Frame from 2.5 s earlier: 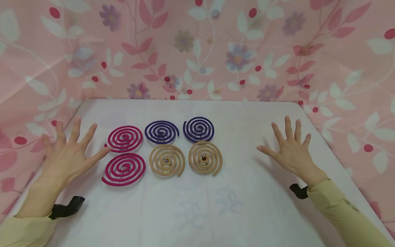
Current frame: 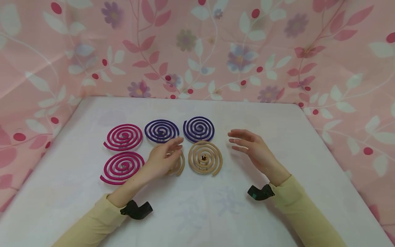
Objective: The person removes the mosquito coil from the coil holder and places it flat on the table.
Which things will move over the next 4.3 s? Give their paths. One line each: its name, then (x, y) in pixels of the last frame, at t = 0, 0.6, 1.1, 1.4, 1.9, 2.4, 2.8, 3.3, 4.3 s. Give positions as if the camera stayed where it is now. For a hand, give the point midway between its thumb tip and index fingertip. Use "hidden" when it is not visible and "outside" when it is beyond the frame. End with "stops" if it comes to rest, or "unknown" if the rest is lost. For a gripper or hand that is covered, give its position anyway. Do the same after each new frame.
beige spiral mosquito coil: (206, 158) (206, 158) (206, 158) (205, 158) (206, 157) (206, 157) (207, 156) (209, 153) (219, 141)
left hand: (180, 146) (185, 152) (187, 155) (187, 155) (188, 154) (188, 154) (188, 154) (188, 153) (196, 139)
right hand: (232, 136) (222, 146) (220, 148) (220, 148) (220, 147) (220, 147) (222, 146) (224, 145) (237, 135)

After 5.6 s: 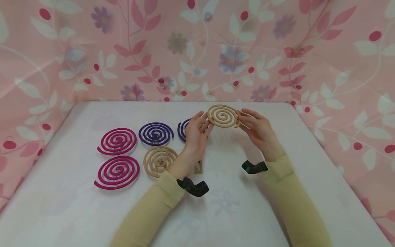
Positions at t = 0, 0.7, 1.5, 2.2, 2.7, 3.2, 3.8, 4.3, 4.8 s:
beige spiral mosquito coil: (223, 116) (227, 109) (228, 113) (229, 119) (230, 123) stops
left hand: (203, 115) (209, 107) (211, 110) (215, 118) (218, 119) stops
right hand: (241, 112) (244, 106) (244, 112) (244, 118) (245, 120) (246, 120) (246, 120) (246, 120) (246, 117)

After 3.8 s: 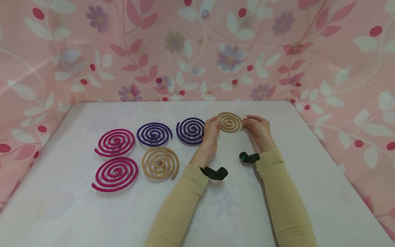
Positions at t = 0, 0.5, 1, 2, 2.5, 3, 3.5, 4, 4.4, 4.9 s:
left hand: (218, 120) (219, 120) (218, 117) (178, 86) (169, 91) (158, 93) (161, 103) (165, 112) (167, 116) (169, 119)
right hand: (246, 119) (246, 119) (246, 116) (252, 89) (246, 90) (235, 94) (224, 101) (215, 110) (211, 115) (209, 120)

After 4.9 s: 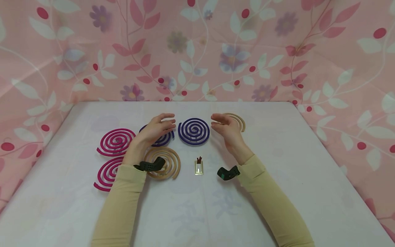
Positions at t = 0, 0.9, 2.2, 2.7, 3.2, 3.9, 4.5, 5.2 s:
purple spiral mosquito coil: (194, 131) (194, 131) (194, 128) (195, 123) (196, 119) (200, 115) (202, 114) (216, 117)
left hand: (171, 119) (174, 121) (174, 119) (175, 116) (177, 114) (179, 111) (182, 110) (196, 114)
right hand: (211, 120) (209, 128) (209, 127) (210, 122) (211, 118) (215, 114) (219, 112) (232, 115)

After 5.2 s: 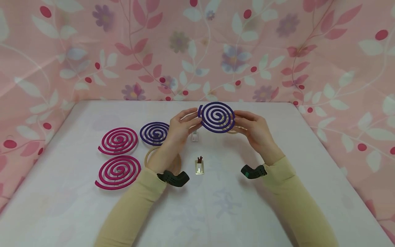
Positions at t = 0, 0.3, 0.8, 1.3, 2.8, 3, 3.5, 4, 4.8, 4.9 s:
purple spiral mosquito coil: (217, 117) (228, 121) (238, 126) (240, 130) (240, 145) (240, 145) (240, 146) (239, 146) (237, 144) (236, 142)
left hand: (197, 114) (208, 118) (221, 124) (223, 129) (225, 142) (225, 143) (227, 142) (227, 142) (225, 140) (224, 139)
right hand: (233, 115) (244, 119) (254, 121) (254, 126) (253, 138) (253, 139) (254, 139) (253, 138) (253, 136) (252, 135)

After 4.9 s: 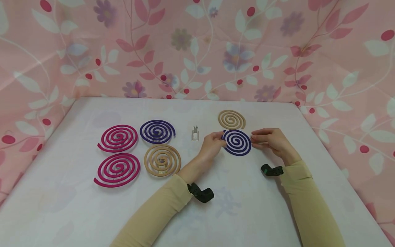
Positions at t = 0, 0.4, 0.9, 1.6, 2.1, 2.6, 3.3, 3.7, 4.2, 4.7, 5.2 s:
left hand: (224, 138) (221, 136) (220, 135) (219, 135) (218, 129) (195, 120) (158, 133) (146, 135) (144, 147) (146, 154) (148, 156)
right hand: (253, 135) (249, 134) (248, 134) (248, 134) (250, 126) (238, 117) (205, 122) (195, 132) (182, 146) (175, 158) (176, 161)

